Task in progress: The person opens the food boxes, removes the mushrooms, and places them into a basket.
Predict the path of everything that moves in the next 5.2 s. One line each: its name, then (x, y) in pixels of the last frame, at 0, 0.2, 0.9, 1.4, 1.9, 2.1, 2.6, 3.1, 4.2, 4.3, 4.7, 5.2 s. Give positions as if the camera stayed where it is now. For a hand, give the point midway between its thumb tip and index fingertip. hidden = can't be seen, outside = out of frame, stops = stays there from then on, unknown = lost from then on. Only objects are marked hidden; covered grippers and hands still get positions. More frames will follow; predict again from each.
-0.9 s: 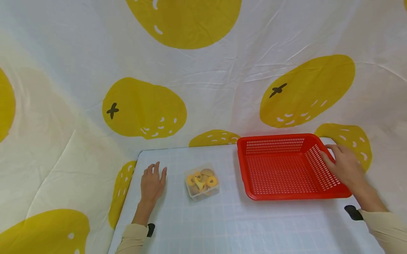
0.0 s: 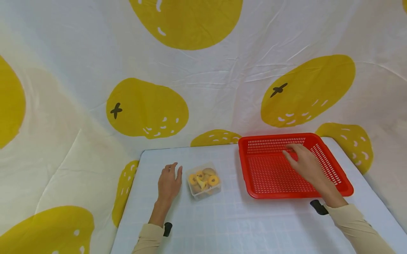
clear plastic food box with hinged lid: (204, 182) (204, 182) (204, 182) (204, 182) (204, 181) (204, 180) (199, 178) (193, 175) stops
small yellow mushroom: (202, 183) (202, 183) (202, 183) (202, 183) (202, 183) (202, 182) (198, 180) (192, 177) stops
large tan mushroom: (207, 175) (207, 175) (207, 175) (207, 175) (207, 175) (207, 174) (203, 171) (197, 169) stops
yellow mushroom with ring-shaped cap: (214, 181) (214, 181) (214, 181) (214, 181) (214, 181) (213, 180) (208, 177) (203, 174) stops
yellow mushroom with ring-shaped cap: (193, 180) (193, 180) (193, 180) hidden hidden hidden (189, 176) (184, 174) stops
left hand: (178, 167) (180, 167) (187, 171) (189, 175) (190, 175) (189, 175) (186, 174) (184, 178) stops
right hand: (287, 151) (277, 153) (250, 158) (232, 165) (218, 178) (216, 179) (210, 175) (205, 171) (194, 184) (194, 184) (195, 184) (196, 178)

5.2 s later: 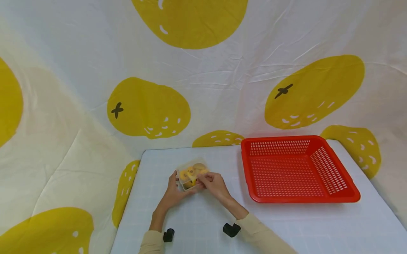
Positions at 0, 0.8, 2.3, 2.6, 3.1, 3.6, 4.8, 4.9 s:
small yellow mushroom: (191, 177) (193, 179) (194, 183) (195, 183) (194, 182) (193, 181) (210, 172) (213, 171)
large tan mushroom: (197, 169) (198, 171) (200, 174) (200, 174) hidden hidden (200, 177) (200, 177)
yellow mushroom with ring-shaped cap: (203, 173) (204, 175) (206, 180) stops
left hand: (184, 180) (177, 174) (179, 177) stops
right hand: (197, 180) (201, 161) (198, 146) (200, 153) (191, 170) (188, 182) (206, 167) (209, 165)

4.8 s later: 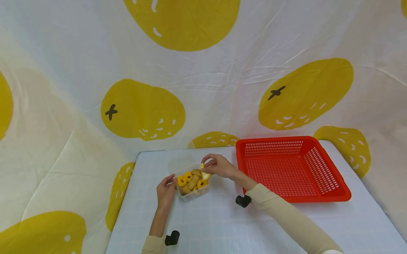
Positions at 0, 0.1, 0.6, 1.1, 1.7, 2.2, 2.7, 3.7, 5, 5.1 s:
small yellow mushroom: (205, 173) (207, 172) (222, 164) (238, 157) (249, 156) (247, 160) (247, 165) stops
right hand: (201, 168) (204, 166) (219, 158) (236, 152) (248, 150) (247, 156) (247, 162) (241, 151) (197, 168) (195, 170)

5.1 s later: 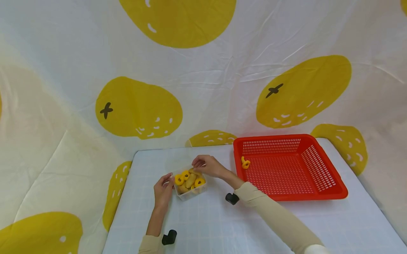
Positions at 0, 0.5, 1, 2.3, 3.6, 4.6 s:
large tan mushroom: (192, 179) (192, 179) (191, 179) (208, 164) (249, 153) (257, 162)
right hand: (192, 169) (186, 180) (186, 183) (204, 161) (249, 148) (255, 159)

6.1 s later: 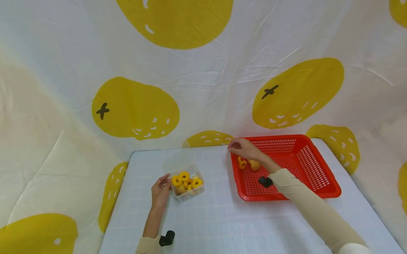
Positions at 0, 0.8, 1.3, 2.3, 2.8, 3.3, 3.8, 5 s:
yellow mushroom with ring-shaped cap: (197, 183) (197, 183) (197, 183) (197, 180) (196, 179) (203, 169) (219, 160) (248, 172)
right hand: (229, 151) (200, 166) (189, 178) (191, 187) (192, 178) (202, 167) (221, 161) (251, 172)

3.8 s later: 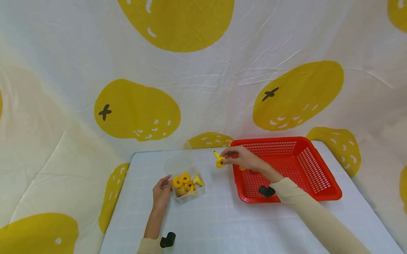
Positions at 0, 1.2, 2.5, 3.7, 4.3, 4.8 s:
yellow mushroom with ring-shaped cap: (220, 161) (248, 173) (247, 180) stops
right hand: (221, 162) (251, 174) (240, 168) (201, 168) (186, 176) (179, 181)

